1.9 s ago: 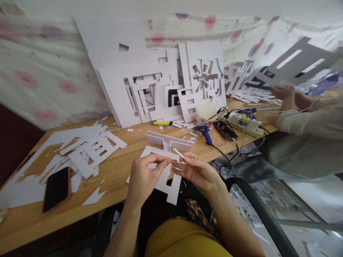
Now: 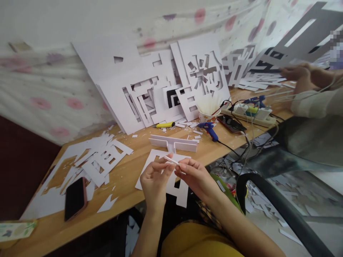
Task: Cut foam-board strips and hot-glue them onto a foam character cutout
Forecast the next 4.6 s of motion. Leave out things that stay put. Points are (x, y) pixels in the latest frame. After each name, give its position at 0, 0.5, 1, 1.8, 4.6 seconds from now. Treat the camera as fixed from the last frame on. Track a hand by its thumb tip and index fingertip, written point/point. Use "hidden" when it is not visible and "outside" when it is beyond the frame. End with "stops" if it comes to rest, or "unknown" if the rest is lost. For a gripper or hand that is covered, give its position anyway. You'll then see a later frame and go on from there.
small white foam scrap: (171, 161) (171, 168) (171, 169) hidden hidden
white foam character cutout with raised edges: (168, 166) (168, 166) (168, 166) (168, 166) (158, 147)
left hand: (172, 164)/(168, 168) (182, 172)/(165, 171) (176, 170)/(165, 166) (163, 160)/(162, 159) (119, 118)/(116, 118)
right hand: (180, 165)/(179, 166) (181, 172)/(173, 167) (172, 176)/(173, 173) (264, 146)/(267, 146) (181, 160)/(178, 153)

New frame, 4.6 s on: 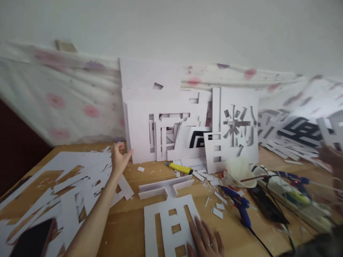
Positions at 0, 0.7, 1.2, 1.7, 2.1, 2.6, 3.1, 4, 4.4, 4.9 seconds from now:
wide white foam-board strip: (185, 154) (186, 153) (177, 156) (202, 225) outside outside (182, 256) (133, 195) (135, 191) (137, 193)
white foam character cutout with raised edges: (173, 220) (179, 218) (183, 233) (183, 233) (183, 233) (183, 233) (183, 233) (183, 233) (183, 233) (179, 222)
left hand: (133, 150)/(130, 147) (171, 150)/(167, 150) (148, 154)/(139, 151) (153, 217)/(147, 207) outside/(142, 250) outside/(150, 255) outside/(146, 244) (107, 199)/(101, 196) (109, 196)/(102, 192) (113, 197)/(105, 193)
right hand: (193, 241)/(191, 226) (194, 242)/(191, 229) (194, 246)/(192, 230) (234, 221)/(232, 201) (214, 251)/(214, 231) outside/(206, 235) (207, 254)/(207, 227) (210, 235)/(208, 230) (210, 236)/(208, 229) outside/(177, 249)

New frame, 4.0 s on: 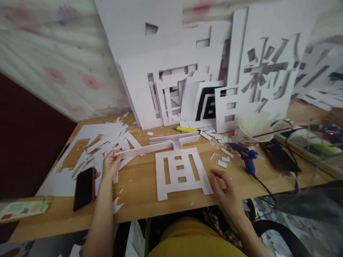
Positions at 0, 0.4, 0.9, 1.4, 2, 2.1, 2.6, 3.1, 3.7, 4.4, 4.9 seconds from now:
wide white foam-board strip: (144, 150) (144, 148) (146, 149) (151, 162) (151, 166) (154, 165) (156, 161) (155, 156) (160, 152) (162, 151) (154, 155)
white foam character cutout with raised edges: (180, 166) (180, 166) (183, 168) (193, 170) (192, 170) stops
left hand: (125, 154)/(121, 153) (126, 152)/(121, 150) (130, 153)/(123, 150) (133, 170)/(128, 169) (133, 172)/(131, 171) (133, 172)/(132, 171) (133, 166)/(132, 167) (133, 165)/(126, 158) (163, 152)/(165, 149) (162, 151)/(165, 145) (116, 202)/(113, 197)
right hand: (211, 176)/(210, 173) (212, 177)/(211, 173) (184, 189)/(183, 184) (206, 197)/(201, 189) (202, 185)/(199, 185) (200, 181)/(195, 181) (189, 177)/(184, 176) (196, 197)/(192, 196) (206, 195)/(203, 188) (196, 190)/(193, 186) (185, 182)/(180, 181)

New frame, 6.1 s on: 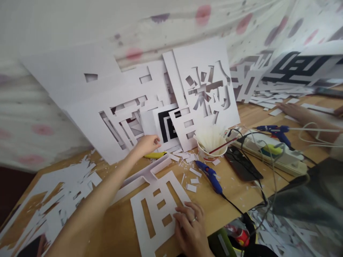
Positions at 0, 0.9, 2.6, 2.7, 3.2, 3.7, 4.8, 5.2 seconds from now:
wide white foam-board strip: (128, 189) (128, 189) (75, 185) (68, 183) (92, 188) stops
narrow white foam-board strip: (163, 148) (136, 133) (168, 187) (165, 186) (150, 195) (146, 200) (125, 190) (126, 190)
left hand: (160, 145)/(159, 142) (124, 145)/(126, 144) (46, 203)/(50, 195) (46, 202)/(50, 195) (97, 209)/(98, 211) (81, 221)/(87, 229) (103, 206)/(108, 203) (103, 204)/(108, 201)
right hand: (182, 218)/(174, 217) (181, 218)/(175, 218) (197, 193)/(197, 199) (194, 193)/(194, 201) (183, 205)/(183, 214) (181, 205)/(182, 213) (171, 213)/(170, 206) (171, 208)/(170, 195)

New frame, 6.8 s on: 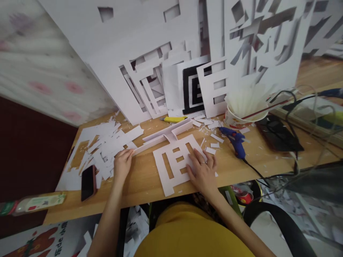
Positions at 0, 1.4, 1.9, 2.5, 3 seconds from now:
narrow white foam-board strip: (148, 145) (131, 151) (139, 117) (162, 114) (163, 112)
left hand: (133, 152)/(135, 151) (129, 162)/(127, 156) (127, 126)/(129, 125) (152, 114)/(156, 115) (153, 111)/(153, 116)
right hand: (189, 164)/(189, 155) (182, 173)/(182, 156) (182, 172)/(182, 156) (183, 172)/(184, 156) (193, 169)/(192, 164)

